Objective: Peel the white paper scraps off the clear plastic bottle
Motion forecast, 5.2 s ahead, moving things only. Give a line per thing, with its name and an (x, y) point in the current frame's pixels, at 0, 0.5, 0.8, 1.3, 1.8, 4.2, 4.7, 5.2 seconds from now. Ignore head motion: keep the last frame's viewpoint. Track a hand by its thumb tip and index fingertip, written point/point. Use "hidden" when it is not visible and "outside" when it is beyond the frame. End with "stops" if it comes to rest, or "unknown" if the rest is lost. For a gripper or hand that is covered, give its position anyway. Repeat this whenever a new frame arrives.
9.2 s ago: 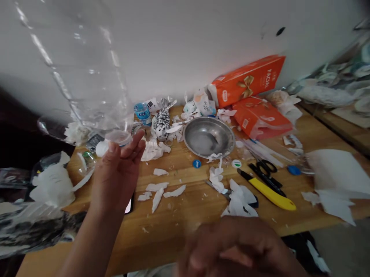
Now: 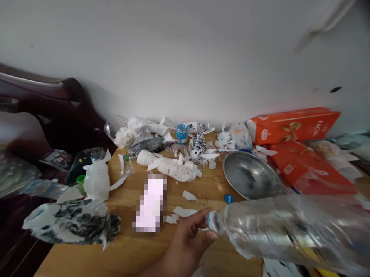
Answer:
clear plastic bottle: (295, 231) (340, 255) (328, 159) (226, 116) (212, 108) (232, 183) (233, 199) (203, 212)
white paper sheet: hidden hidden hidden hidden hidden hidden (240, 239) (247, 234)
torn white paper scrap: hidden (282, 274) (282, 274) (272, 256) (233, 243) hidden hidden hidden
left hand: (220, 233)/(225, 227) (287, 245)/(281, 244) (250, 204)/(262, 208) (205, 167)/(212, 172) (199, 163)/(204, 168) (196, 194)/(196, 177) (197, 213)/(207, 194) (205, 223)/(209, 200)

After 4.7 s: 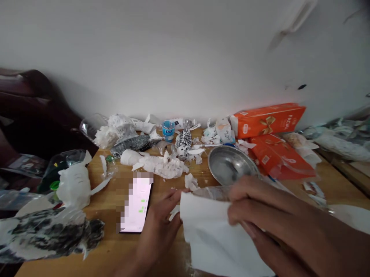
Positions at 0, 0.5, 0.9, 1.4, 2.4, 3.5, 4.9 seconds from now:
clear plastic bottle: (215, 194) (186, 210) (191, 212) (198, 210) hidden (191, 246) (181, 242)
white paper sheet: (217, 235) (225, 228) (235, 236) (220, 214) hidden (191, 232) (181, 233)
left hand: (182, 212)/(191, 192) (188, 222)/(192, 198) (191, 222)/(191, 197) (187, 218)/(191, 194) (147, 215)/(155, 179) (174, 203)/(203, 211) (169, 222)/(194, 222)
right hand: (242, 216)/(231, 221) (225, 200)/(218, 188) (232, 205)/(217, 190) (221, 219)/(204, 201) unknown

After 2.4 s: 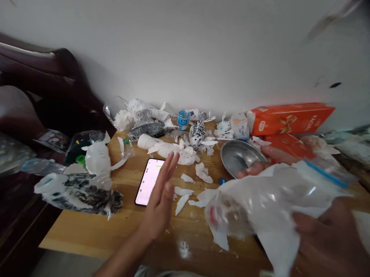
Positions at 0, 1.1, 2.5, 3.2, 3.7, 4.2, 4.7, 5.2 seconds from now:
clear plastic bottle: hidden (203, 219) (195, 214) (205, 220) (201, 210) (198, 207) (203, 204) (206, 207)
white paper sheet: hidden (203, 208) (195, 207) (204, 209) (200, 201) (197, 199) (202, 195) (206, 199)
left hand: (172, 184)/(176, 158) (188, 183)/(215, 193) (185, 196)/(206, 201) (190, 182)/(197, 179) (175, 175)/(186, 180) (184, 174)/(185, 179) (184, 174)/(189, 177) (192, 179)/(188, 174)

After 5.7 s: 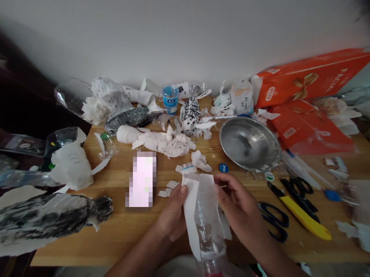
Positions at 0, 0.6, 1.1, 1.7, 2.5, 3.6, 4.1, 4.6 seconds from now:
white paper sheet: (198, 208) (198, 207) (196, 213) (196, 216) (197, 211) (198, 208) (195, 209) (199, 219)
left hand: (187, 185)/(202, 182) (186, 183)/(197, 185) (191, 191)/(193, 181) (183, 184)/(192, 180) (192, 186)/(193, 179) (189, 196)/(191, 180) (186, 184)/(196, 184) (191, 192)/(199, 188)
right hand: (215, 186)/(211, 180) (212, 186)/(212, 190) (210, 193)/(207, 186) (203, 191)/(207, 197) (205, 204)/(209, 203) (211, 188)/(208, 185) (214, 187)/(214, 193) (216, 185)/(211, 186)

